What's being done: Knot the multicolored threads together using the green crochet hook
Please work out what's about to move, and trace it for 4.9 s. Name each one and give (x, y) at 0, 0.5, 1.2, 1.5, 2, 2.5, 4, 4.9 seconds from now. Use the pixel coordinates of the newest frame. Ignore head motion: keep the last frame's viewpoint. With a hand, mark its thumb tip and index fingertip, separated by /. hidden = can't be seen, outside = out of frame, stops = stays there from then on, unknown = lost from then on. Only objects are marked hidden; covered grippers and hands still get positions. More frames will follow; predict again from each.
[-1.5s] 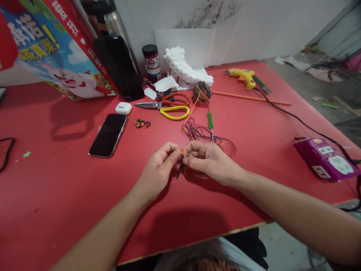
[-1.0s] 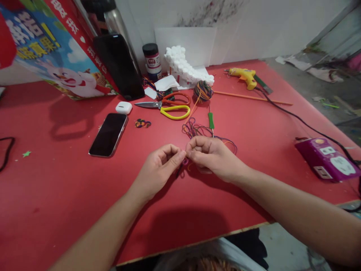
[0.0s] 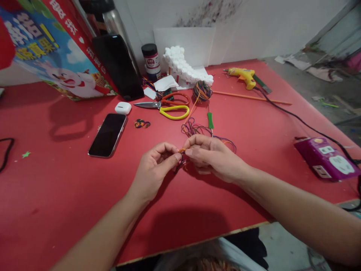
multicolored threads: (183, 154) (184, 157) (184, 158) (184, 161) (183, 157) (183, 158) (183, 161) (186, 155)
left hand: (184, 155)/(179, 158) (189, 155)/(180, 160) (185, 155)/(180, 164) (185, 159)/(180, 170) (186, 153)/(181, 164) (188, 157)/(179, 164) (187, 158)/(180, 163) (185, 148)/(184, 156)
right hand: (182, 155)/(188, 151) (183, 160)/(189, 163) (185, 158)/(189, 163) (186, 162)/(190, 167) (186, 158)/(190, 163) (185, 158)/(189, 163) (184, 162)/(189, 166) (185, 154)/(194, 159)

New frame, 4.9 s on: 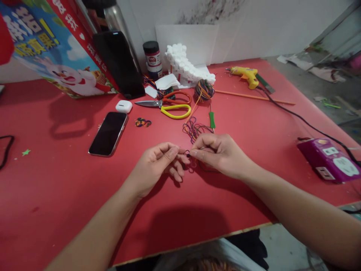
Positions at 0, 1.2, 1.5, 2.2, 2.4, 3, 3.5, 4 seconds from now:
multicolored threads: (188, 155) (189, 160) (186, 156) (191, 161) (193, 162) (183, 152) (184, 152) (185, 155)
left hand: (187, 147)/(185, 155) (194, 163)/(189, 169) (191, 158)/(187, 160) (185, 162)/(189, 165) (185, 162)/(187, 168) (183, 150)/(178, 153) (183, 151)/(182, 158) (183, 151)/(182, 152)
right hand: (186, 153)/(195, 158) (185, 154)/(194, 158) (188, 149)/(191, 153) (183, 152)/(188, 157) (178, 157)/(187, 158) (184, 161)/(182, 147) (180, 153)/(190, 154) (182, 160)/(181, 140)

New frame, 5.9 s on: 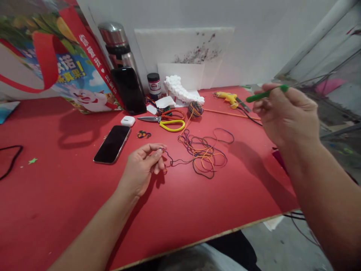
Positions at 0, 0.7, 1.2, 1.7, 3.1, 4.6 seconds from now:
green crochet hook: (266, 94) (192, 142) (189, 148) (218, 136) (232, 147) (216, 160)
multicolored threads: (189, 154) (188, 163) (189, 170) (189, 159) (183, 152) (178, 153)
left hand: (168, 151)/(166, 148) (188, 164)/(185, 170) (192, 168)/(191, 174) (182, 157)/(177, 158) (173, 152)/(170, 154) (181, 154)/(175, 157)
right hand: (265, 89)/(264, 89) (189, 133)/(195, 145) (196, 146)/(185, 137) (206, 130)/(197, 140) (224, 126)/(201, 144) (192, 153)/(193, 157)

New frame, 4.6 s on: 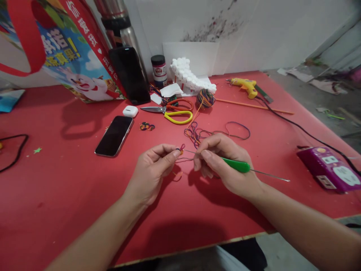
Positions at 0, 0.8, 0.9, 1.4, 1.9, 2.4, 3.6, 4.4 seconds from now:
green crochet hook: (232, 164) (237, 162) (237, 162) (234, 159) (238, 158) (233, 168) (228, 164) (221, 164)
multicolored threads: (183, 151) (184, 152) (185, 152) (188, 155) (185, 153) (186, 152) (187, 154) (188, 158)
left hand: (187, 153)/(180, 154) (187, 153)/(181, 152) (189, 154)/(182, 153) (195, 158)/(187, 156) (188, 154)/(183, 154) (186, 154)/(184, 154) (191, 160)/(188, 153) (194, 161)/(192, 160)
right hand: (200, 151)/(201, 156) (205, 150)/(206, 156) (205, 149)/(206, 156) (204, 145)/(204, 152) (204, 146)/(204, 152) (201, 153)/(200, 161) (199, 153)/(193, 150) (196, 161)/(191, 161)

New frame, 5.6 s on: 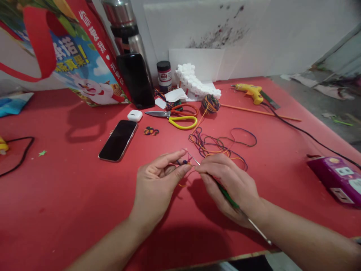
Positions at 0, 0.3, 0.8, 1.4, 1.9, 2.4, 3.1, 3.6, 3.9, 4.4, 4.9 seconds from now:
green crochet hook: (227, 196) (222, 194) (226, 183) (231, 181) (237, 166) (238, 168) (239, 167) (239, 167) (239, 168) (240, 170) (230, 195)
left hand: (194, 165)/(186, 150) (203, 170)/(191, 156) (201, 170)/(188, 155) (199, 170)/(188, 155) (197, 172)/(193, 155) (192, 171)/(191, 154) (188, 169)/(190, 154) (190, 169)/(191, 155) (189, 168)/(192, 155) (188, 167)/(197, 162) (187, 166)/(192, 158)
right hand: (203, 177)/(192, 173) (200, 177)/(192, 170) (201, 177)/(195, 171) (205, 171)/(201, 168) (217, 163)/(210, 169) (213, 163)/(210, 174) (213, 162)/(209, 172) (213, 162)/(209, 172) (212, 162)/(209, 173) (209, 163)/(209, 177) (202, 180)/(195, 185)

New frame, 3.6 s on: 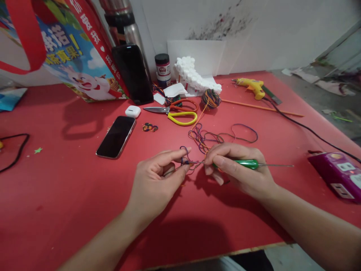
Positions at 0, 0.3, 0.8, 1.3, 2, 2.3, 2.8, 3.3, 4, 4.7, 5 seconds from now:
green crochet hook: (240, 163) (240, 164) (241, 166) (231, 192) (234, 186) (230, 194) (233, 182) (237, 176) (239, 177) (234, 179) (234, 180)
left hand: (190, 166)/(191, 151) (188, 164)/(192, 152) (187, 163)/(196, 159) (186, 162)/(192, 154) (194, 167)/(191, 148) (196, 166)/(190, 148) (192, 162)/(187, 146) (190, 159)/(186, 146) (191, 159)/(183, 146) (188, 160)/(195, 152) (187, 160)/(192, 150)
right hand: (213, 158)/(208, 168) (212, 159)/(209, 170) (209, 159)/(209, 174) (201, 177)/(194, 182) (205, 171)/(196, 176) (205, 178)/(193, 176) (209, 167)/(196, 174) (211, 163)/(200, 171) (213, 163)/(201, 172) (208, 165)/(197, 173) (209, 167)/(197, 174)

